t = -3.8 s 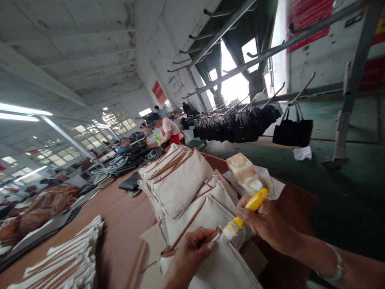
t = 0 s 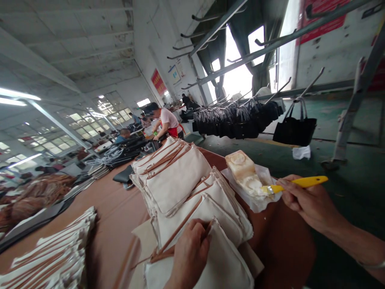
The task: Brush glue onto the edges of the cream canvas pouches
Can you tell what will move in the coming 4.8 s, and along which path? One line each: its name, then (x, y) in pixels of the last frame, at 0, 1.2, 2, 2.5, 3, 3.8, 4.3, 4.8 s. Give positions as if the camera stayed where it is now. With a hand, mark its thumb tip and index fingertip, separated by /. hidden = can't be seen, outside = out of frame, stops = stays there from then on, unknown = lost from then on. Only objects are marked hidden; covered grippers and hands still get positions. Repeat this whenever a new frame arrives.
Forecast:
yellow-handled glue brush: (290, 185) (253, 201) hidden hidden (259, 212) (256, 196) (249, 208) (253, 217)
cream canvas pouch with brown trim: (203, 262) (201, 276) outside outside outside hidden hidden hidden
cream canvas pouch with brown trim: (211, 214) (211, 214) (211, 214) (211, 214) (211, 214) (225, 260) (233, 268) (220, 280)
left hand: (207, 237)/(207, 242) (220, 252)/(222, 258) (223, 270)/(206, 270) outside (155, 254)/(157, 243) (221, 234)/(220, 241) (229, 249)/(229, 240) (233, 266)/(231, 267)
right hand: (282, 181)/(284, 190) (243, 198)/(247, 207) unknown

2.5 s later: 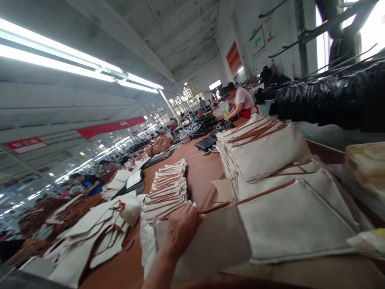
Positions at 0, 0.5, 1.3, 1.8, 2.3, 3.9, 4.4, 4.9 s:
cream canvas pouch with brown trim: (205, 245) (189, 214) hidden hidden hidden hidden hidden hidden
cream canvas pouch with brown trim: (292, 222) (292, 222) (321, 232) (333, 244) (311, 241) (320, 240) (320, 244) (319, 248)
left hand: (201, 215)/(195, 219) (237, 194)/(238, 189) (331, 209)/(321, 215) (342, 225)/(338, 221) (346, 240)/(339, 240) (296, 207)/(297, 208) unknown

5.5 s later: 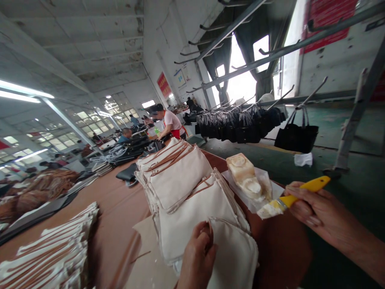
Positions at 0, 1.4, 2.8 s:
yellow-handled glue brush: (292, 198) (270, 188) (271, 225)
cream canvas pouch with brown trim: (226, 257) (227, 256) (229, 280)
left hand: (210, 246)/(212, 250) (215, 233)/(214, 234) (239, 280)/(246, 282)
right hand: (289, 188)/(291, 197) (262, 189)/(263, 193) (262, 230)/(268, 235)

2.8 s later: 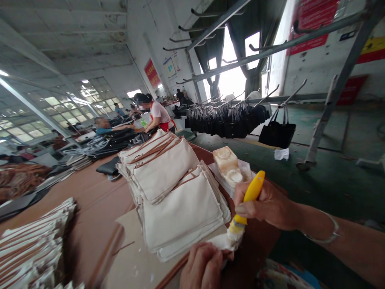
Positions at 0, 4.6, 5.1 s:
cream canvas pouch with brown trim: (182, 210) (182, 210) (191, 204)

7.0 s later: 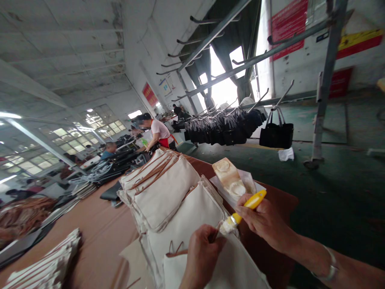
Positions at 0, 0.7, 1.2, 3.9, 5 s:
yellow-handled glue brush: (242, 212) (250, 203) (251, 227) (264, 201) (248, 189)
cream canvas pouch with brown trim: (217, 267) (217, 276) outside outside (200, 261)
left hand: (221, 240)/(218, 245) (229, 255)/(228, 258) (231, 272)/(233, 273) (174, 278)/(178, 277) (185, 246)/(184, 252)
right hand: (235, 206)/(240, 215) (242, 200)/(245, 208) (246, 219)/(252, 228) (260, 194)/(260, 197) (245, 191)/(243, 191)

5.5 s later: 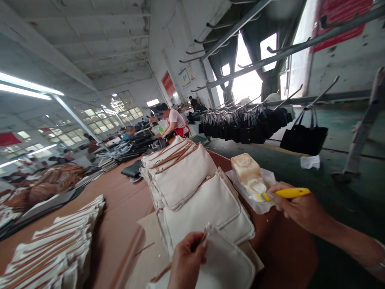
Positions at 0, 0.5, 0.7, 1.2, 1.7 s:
yellow-handled glue brush: (280, 194) (247, 218) (251, 224) (256, 216) (260, 238)
cream canvas pouch with brown trim: (217, 265) (224, 275) (228, 276) (233, 278) outside
left hand: (210, 240)/(209, 241) (223, 252)/(220, 253) (226, 252)/(224, 254) (229, 264)/(228, 263) (240, 288)/(244, 288)
right hand: (270, 196)/(268, 199) (240, 220)/(244, 222) (243, 223)/(246, 225) (248, 216)/(251, 221) (251, 236)/(258, 239)

